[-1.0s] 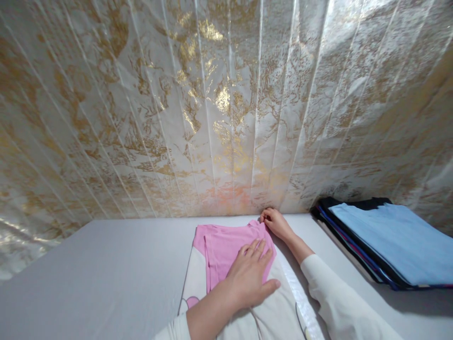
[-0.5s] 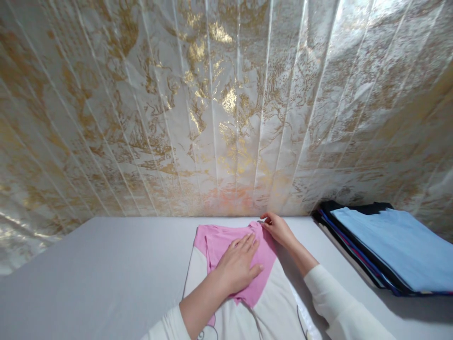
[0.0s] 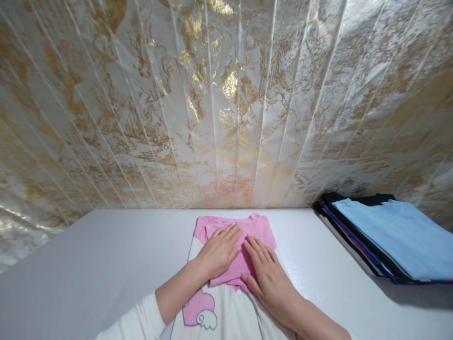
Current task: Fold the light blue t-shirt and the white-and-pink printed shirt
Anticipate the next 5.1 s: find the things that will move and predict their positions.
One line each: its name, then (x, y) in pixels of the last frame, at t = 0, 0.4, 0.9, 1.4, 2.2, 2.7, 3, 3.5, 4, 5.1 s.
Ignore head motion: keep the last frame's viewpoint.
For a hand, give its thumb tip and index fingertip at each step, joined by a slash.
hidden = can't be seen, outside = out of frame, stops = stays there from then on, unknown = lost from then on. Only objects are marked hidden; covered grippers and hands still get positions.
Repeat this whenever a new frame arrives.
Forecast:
left hand: (240, 246)/(244, 231) (206, 229)/(210, 226) (204, 227)/(209, 229) (206, 225)/(212, 226) (205, 224)/(212, 225) (224, 260)/(231, 239) (230, 280)/(220, 248) (236, 260)/(221, 235) (237, 264)/(217, 236) (226, 248)/(223, 228)
right hand: (246, 266)/(243, 240) (245, 280)/(239, 258) (239, 286)/(228, 289) (221, 285)/(220, 281) (222, 282)/(216, 285) (244, 257)/(230, 247) (233, 258)/(236, 234) (233, 244)/(233, 226) (220, 242)/(215, 227) (248, 225)/(250, 212)

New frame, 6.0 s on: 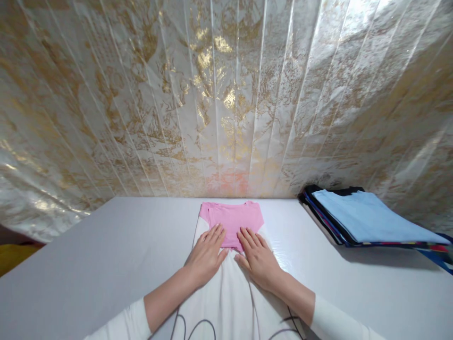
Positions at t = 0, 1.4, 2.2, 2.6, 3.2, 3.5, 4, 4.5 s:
white-and-pink printed shirt: (232, 266) (235, 252) (237, 248) (237, 248) (237, 248) (237, 255) (237, 273) (238, 280)
left hand: (228, 247)/(227, 229) (224, 259)/(226, 238) (223, 265)/(229, 244) (230, 270)/(233, 244) (250, 290)/(257, 272) (254, 322)/(252, 318) outside/(227, 311) outside/(224, 313)
right hand: (237, 249)/(238, 230) (227, 238)/(229, 237) (241, 222)/(233, 224) (240, 230)/(236, 218) (245, 226)/(245, 212) (247, 234)/(246, 218) outside/(267, 300) outside

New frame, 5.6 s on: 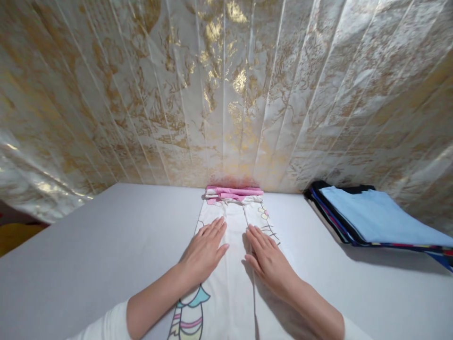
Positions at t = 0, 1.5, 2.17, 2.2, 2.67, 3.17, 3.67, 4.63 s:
white-and-pink printed shirt: (234, 260) (239, 253) (237, 240) (237, 239) (236, 234) (237, 234) (238, 233) (239, 238)
left hand: (227, 244)/(228, 225) (264, 217)/(266, 206) (247, 211)/(255, 213) (248, 211)/(254, 214) (248, 207)/(249, 210) (253, 205)/(251, 207) (258, 204)/(262, 203) (254, 210)/(260, 204)
right hand: (247, 253)/(245, 232) (250, 309)/(245, 278) (271, 252)/(262, 235) (271, 248)/(262, 233) (254, 227)/(244, 228) (255, 223)/(252, 225) (253, 255)/(243, 246) unknown

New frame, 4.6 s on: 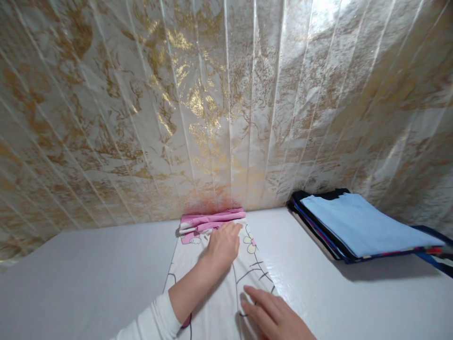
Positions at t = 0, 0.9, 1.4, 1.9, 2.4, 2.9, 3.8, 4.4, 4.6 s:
white-and-pink printed shirt: (222, 282) (224, 276) (222, 279) (224, 288) (221, 287) (222, 285) (223, 281) (221, 291) (222, 294)
left hand: (237, 240)/(244, 230) (245, 235)/(253, 237) (248, 236)/(248, 238) (258, 266)/(265, 246) outside outside/(263, 326) (252, 277)/(241, 243) (251, 339)/(255, 289) outside/(256, 290)

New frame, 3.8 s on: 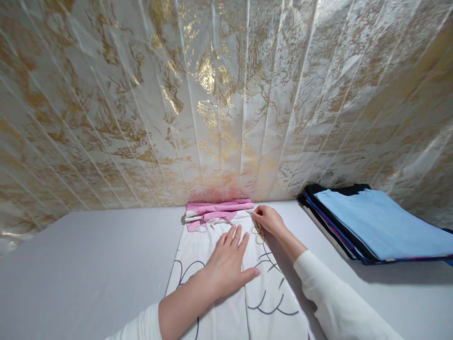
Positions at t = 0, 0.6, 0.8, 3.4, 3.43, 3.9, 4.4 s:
white-and-pink printed shirt: (228, 269) (226, 281) (227, 284) hidden hidden (226, 299) (224, 293)
left hand: (259, 270)/(248, 234) (257, 331)/(263, 282) (257, 334)/(264, 284) unknown
right hand: (252, 214)/(254, 218) (276, 284)/(287, 288) (282, 290)/(291, 300) unknown

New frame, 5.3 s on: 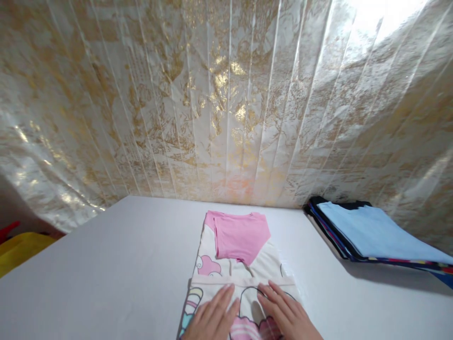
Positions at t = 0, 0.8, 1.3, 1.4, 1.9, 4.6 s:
white-and-pink printed shirt: (241, 276) (241, 269) (239, 269) (239, 269) (237, 262) (239, 260)
left hand: (231, 331)/(240, 300) (228, 272)/(230, 276) (224, 280)/(233, 275) (224, 280)/(233, 273) (218, 282)/(223, 280) unknown
right hand: (266, 326)/(253, 295) (260, 280)/(255, 279) (235, 265)/(235, 267) (238, 266)/(237, 267) (252, 264)/(245, 268) (265, 216)/(265, 222)

